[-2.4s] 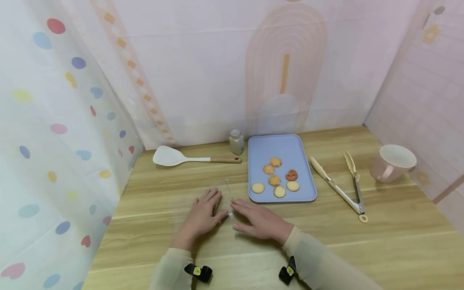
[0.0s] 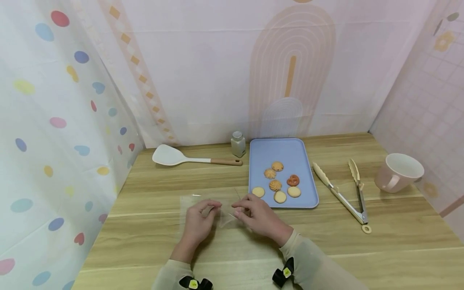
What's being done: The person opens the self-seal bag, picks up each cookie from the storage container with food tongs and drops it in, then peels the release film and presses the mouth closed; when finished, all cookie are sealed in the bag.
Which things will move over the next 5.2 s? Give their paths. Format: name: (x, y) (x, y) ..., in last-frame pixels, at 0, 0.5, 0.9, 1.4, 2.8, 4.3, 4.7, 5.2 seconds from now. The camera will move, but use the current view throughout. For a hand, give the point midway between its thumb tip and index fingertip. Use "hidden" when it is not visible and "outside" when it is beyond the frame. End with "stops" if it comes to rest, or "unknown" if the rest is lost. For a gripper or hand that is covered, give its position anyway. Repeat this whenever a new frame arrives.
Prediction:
clear plastic self-seal bag: (213, 210) (217, 210) (220, 208) (225, 213) (226, 213) (222, 218) (221, 211) (222, 210)
left hand: (210, 206) (213, 207) (212, 207) (222, 208) (214, 204) (222, 207) (214, 202) (215, 201)

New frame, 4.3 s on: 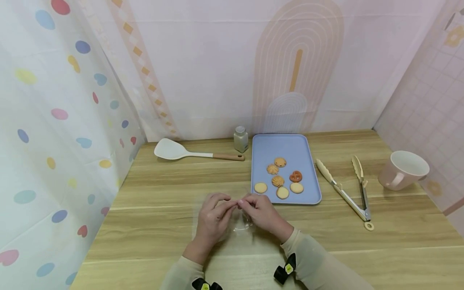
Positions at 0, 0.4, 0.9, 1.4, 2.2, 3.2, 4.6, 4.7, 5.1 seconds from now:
cream and steel food tongs: (352, 193) (352, 193) (352, 193) (352, 193) (352, 192) (350, 190) (346, 176) (339, 176) (322, 177)
left hand: (225, 202) (217, 197) (217, 197) (219, 199) (221, 201) stops
right hand: (227, 203) (229, 201) (231, 204) (279, 193) (349, 195) (347, 191) (342, 186) (335, 186) (320, 185)

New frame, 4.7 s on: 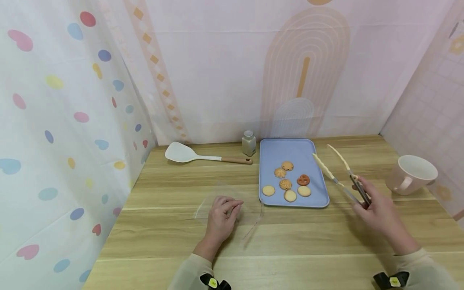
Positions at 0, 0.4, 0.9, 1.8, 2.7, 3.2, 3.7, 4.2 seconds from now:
cream and steel food tongs: (346, 179) (329, 179) (319, 185) (299, 199) (294, 193) (293, 194) (301, 195) (291, 213)
pale round cookie: (268, 190) (268, 190) (268, 190) (268, 190) (268, 190) (268, 190) (271, 187) (256, 208)
right hand: (343, 189) (327, 187) (317, 189) (297, 199) (291, 193) (292, 193) (302, 197) (292, 214)

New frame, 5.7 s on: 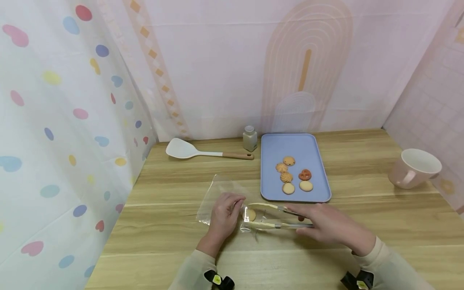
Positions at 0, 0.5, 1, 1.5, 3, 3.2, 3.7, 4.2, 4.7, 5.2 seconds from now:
cream and steel food tongs: (279, 218) (278, 216) (274, 217) (273, 216) (269, 214) (265, 215) (269, 215) (281, 214) (314, 202) (335, 193)
right hand: (279, 218) (279, 217) (273, 217) (272, 217) (268, 215) (267, 216) (269, 216) (282, 216) (314, 205) (334, 196)

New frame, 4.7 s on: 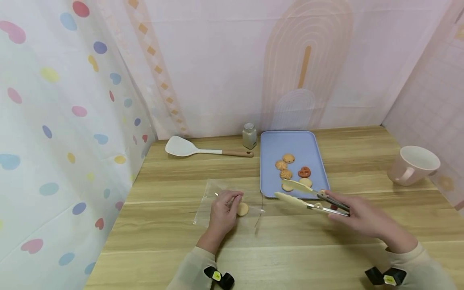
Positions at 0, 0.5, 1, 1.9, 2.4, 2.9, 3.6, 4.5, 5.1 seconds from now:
cream and steel food tongs: (313, 199) (334, 191) (334, 191) (334, 189) (334, 188) (301, 214) (269, 212) (268, 216) (255, 213)
pale round cookie: (305, 182) (305, 182) (305, 182) (305, 183) (302, 179) (264, 206) (246, 209) hidden hidden
right hand: (314, 202) (333, 193) (333, 193) (333, 190) (335, 191) (304, 215) (267, 213) (267, 217) (255, 213)

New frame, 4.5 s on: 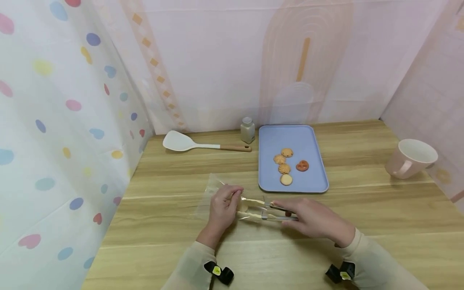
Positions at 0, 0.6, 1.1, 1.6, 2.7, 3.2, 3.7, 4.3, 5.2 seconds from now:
cream and steel food tongs: (266, 210) (253, 208) (284, 213) (267, 208) (253, 210) (269, 211) (310, 188) (309, 185) (299, 183)
pale round cookie: (286, 180) (286, 180) (286, 180) (286, 180) (286, 180) (286, 180) (286, 180) (284, 180) (273, 178)
right hand: (266, 212) (253, 208) (281, 216) (267, 210) (255, 210) (271, 212) (311, 191) (307, 186) (298, 183)

